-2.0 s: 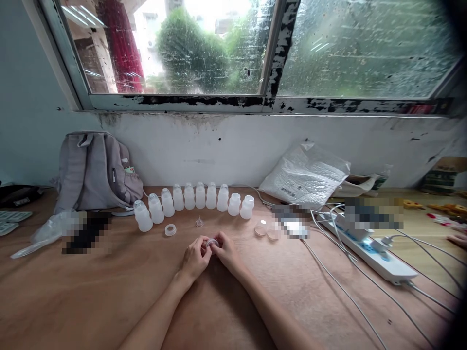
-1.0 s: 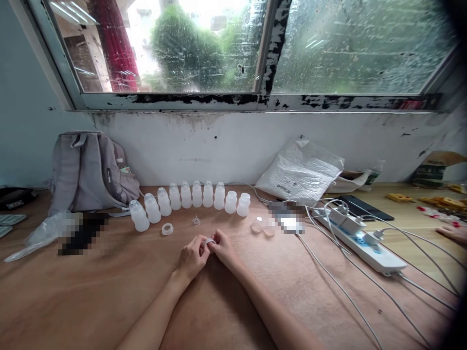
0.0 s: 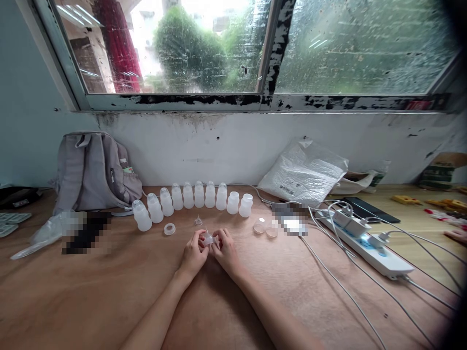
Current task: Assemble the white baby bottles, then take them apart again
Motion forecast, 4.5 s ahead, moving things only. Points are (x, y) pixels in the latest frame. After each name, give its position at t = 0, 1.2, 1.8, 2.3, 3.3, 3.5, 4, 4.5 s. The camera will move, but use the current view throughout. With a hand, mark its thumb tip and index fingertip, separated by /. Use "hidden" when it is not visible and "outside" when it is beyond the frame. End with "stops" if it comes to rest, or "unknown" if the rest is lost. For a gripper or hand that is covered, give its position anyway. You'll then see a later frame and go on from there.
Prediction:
white baby bottle: (233, 203) hidden (225, 229) (214, 233) stops
white screw ring: (208, 240) (199, 242) (197, 234) (197, 229) (199, 233) stops
clear silicone nipple: (208, 236) (199, 240) (198, 230) hidden hidden hidden hidden hidden
left hand: (207, 246)/(206, 232) (206, 242)/(200, 237) (199, 233)/(197, 232) (192, 228)/(195, 234) (193, 228)/(196, 237) (194, 229)/(195, 237) (195, 230)/(196, 231) (193, 230)/(191, 222)

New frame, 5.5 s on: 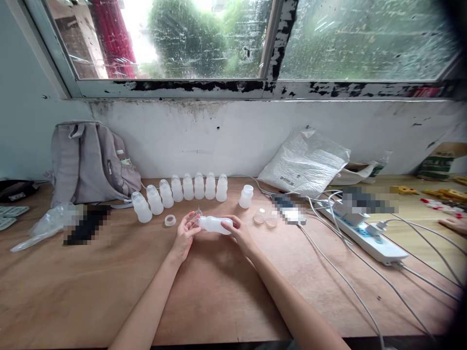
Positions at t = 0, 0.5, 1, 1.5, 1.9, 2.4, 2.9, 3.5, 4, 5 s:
white baby bottle: (218, 226) (220, 231) (205, 237) (203, 244) (206, 242) (201, 235) (201, 237) (209, 237) (209, 239) (210, 247)
white screw ring: (202, 223) (203, 225) (192, 231) (192, 238) (194, 227) (193, 217) (195, 219) (218, 227) (220, 228) (224, 245)
clear silicone nipple: (196, 222) (197, 223) (189, 227) (181, 231) (187, 220) (190, 209) (193, 210) (223, 222) (226, 224) (231, 244)
clear plastic bottle cap: (259, 217) (259, 217) (259, 217) (259, 217) (259, 217) (259, 217) (258, 215) (235, 214) (226, 224) (232, 244)
left hand: (201, 225)/(195, 214) (203, 226)/(199, 218) (193, 218)/(199, 221) (197, 229)/(197, 229) (198, 224)/(200, 222) (204, 226)/(203, 225) (203, 226)/(202, 223) (216, 237)/(212, 226) (216, 237)/(213, 228) (211, 232)/(214, 233)
right hand: (222, 224)/(222, 220) (226, 220)/(221, 231) (211, 245)/(205, 229) (201, 255)/(203, 245) (204, 242)/(203, 244) (224, 222)/(223, 224) (252, 214)/(256, 210) (242, 212)/(239, 211) (230, 218)/(231, 219) (226, 221)/(222, 235)

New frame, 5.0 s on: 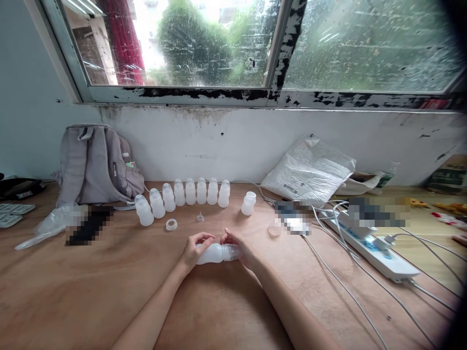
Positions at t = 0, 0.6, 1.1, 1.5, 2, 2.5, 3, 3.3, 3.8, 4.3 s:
white baby bottle: (211, 254) (209, 256) (209, 252) (211, 242) (232, 213) (235, 200) stops
white screw ring: (225, 253) (225, 255) (224, 252) (222, 236) (240, 202) (238, 190) stops
clear silicone nipple: (233, 252) (232, 254) (231, 252) (228, 233) hidden hidden hidden hidden hidden hidden
white screw ring: (171, 225) (171, 225) (171, 225) (171, 225) (171, 225) (171, 225) (171, 225) (171, 224) (189, 229) (206, 230)
clear silicone nipple: (201, 217) (201, 217) (201, 217) (201, 217) (201, 217) (201, 217) (201, 217) (201, 217) (213, 226) (219, 236)
clear plastic bottle cap: (233, 252) (231, 254) (231, 252) (227, 233) (243, 198) (239, 186) stops
left hand: (213, 238)/(215, 239) (209, 236)/(212, 239) (208, 234)/(210, 235) (211, 238)/(213, 235) (207, 237)/(203, 225) (199, 231)/(198, 223) (193, 230)/(193, 222) (187, 232)/(181, 219) (193, 231)/(188, 223) (204, 229)/(208, 226)
right hand: (227, 228)/(224, 242) (221, 236)/(223, 245) (223, 230)/(223, 243) (231, 225)/(228, 224) (237, 200)/(241, 194) (234, 187)/(238, 183) (232, 190)/(239, 183) (214, 206)/(213, 198) (213, 229)/(212, 223) (216, 237)/(215, 230)

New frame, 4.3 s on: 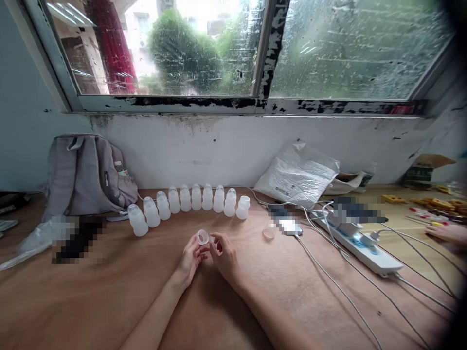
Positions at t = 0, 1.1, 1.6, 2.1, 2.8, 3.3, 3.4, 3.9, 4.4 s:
white baby bottle: (243, 208) (243, 208) (243, 208) (243, 208) (243, 208) (240, 209) (244, 211) (211, 238) (210, 240)
white screw ring: (202, 237) (208, 245) (210, 247) (214, 246) (199, 239) (198, 239) (200, 239) (191, 233) (190, 235)
clear silicone nipple: (215, 243) (208, 245) (211, 247) (214, 246) (199, 238) (198, 238) (200, 238) (188, 232) (185, 234)
left hand: (200, 237)/(204, 233) (208, 242)/(209, 237) (211, 255)/(214, 241) (213, 255)/(216, 239) (200, 238)/(203, 234) (193, 234)/(201, 231) (193, 234)/(198, 230) (188, 233)/(191, 230) (193, 233)/(193, 230)
right hand: (213, 244)/(211, 237) (209, 241)/(209, 240) (212, 248)/(215, 246) (214, 245)/(217, 245) (234, 225)/(236, 223) (238, 213)/(246, 208) (240, 214)/(249, 210) (216, 244)/(213, 227) (216, 246)/(211, 231)

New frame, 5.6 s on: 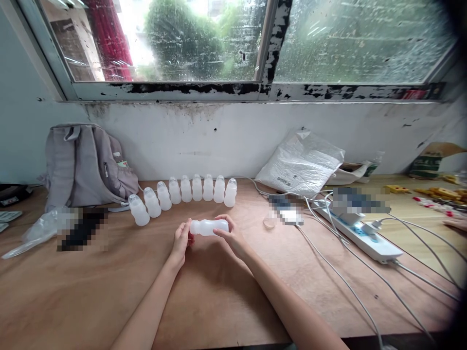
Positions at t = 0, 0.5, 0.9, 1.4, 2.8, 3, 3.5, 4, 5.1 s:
white baby bottle: (212, 227) (210, 231) (213, 229) (216, 227) (219, 227) (218, 227) (220, 228) (201, 243) (201, 232)
white screw ring: (194, 227) (192, 230) (194, 229) (200, 225) (203, 225) (202, 226) (204, 224) (189, 234) (198, 214)
clear silicone nipple: hidden hidden hidden hidden (196, 225) (195, 226) (198, 222) (179, 227) (198, 206)
left hand: (191, 220)/(194, 228) (189, 220)/(189, 236) (192, 221)/(193, 231) (196, 222)/(197, 224) (198, 228)/(193, 220) (197, 225)/(195, 221) (200, 226)/(198, 218) (191, 221)/(190, 222) (201, 226)/(205, 223)
right hand: (216, 230)/(218, 221) (213, 235)/(215, 224) (216, 230)/(218, 222) (221, 222)/(220, 222) (222, 221)/(222, 220) (221, 222)/(221, 220) (226, 217)/(221, 224) (199, 253)/(199, 239) (254, 214)/(259, 205)

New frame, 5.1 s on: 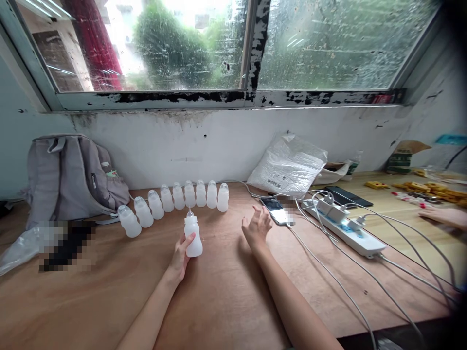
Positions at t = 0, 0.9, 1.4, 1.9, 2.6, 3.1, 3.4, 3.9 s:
white baby bottle: (193, 240) (199, 241) (200, 241) (205, 247) (198, 252) (199, 253) (200, 251) (189, 234)
white screw ring: (190, 222) (211, 232) (212, 233) (220, 241) (215, 250) (214, 251) (215, 250) (197, 218)
clear silicone nipple: (190, 213) (217, 226) (218, 228) (228, 238) (224, 248) (222, 249) (222, 249) (201, 211)
clear plastic bottle cap: (260, 220) (219, 224) (218, 228) (228, 238) (223, 247) (221, 245) (221, 245) (201, 210)
left hand: (194, 234)/(197, 230) (205, 243)/(201, 235) (205, 244)/(202, 236) (211, 251)/(208, 241) (186, 235)/(195, 246) (187, 237)/(194, 248) (191, 236)/(194, 248) (176, 231)/(183, 230)
right hand: (246, 218)/(251, 208) (226, 220)/(223, 217) (222, 223)/(221, 221) (230, 216)/(223, 226) (218, 224)/(212, 242) (213, 230)/(211, 241) (211, 233)/(211, 242) (203, 240)/(197, 233)

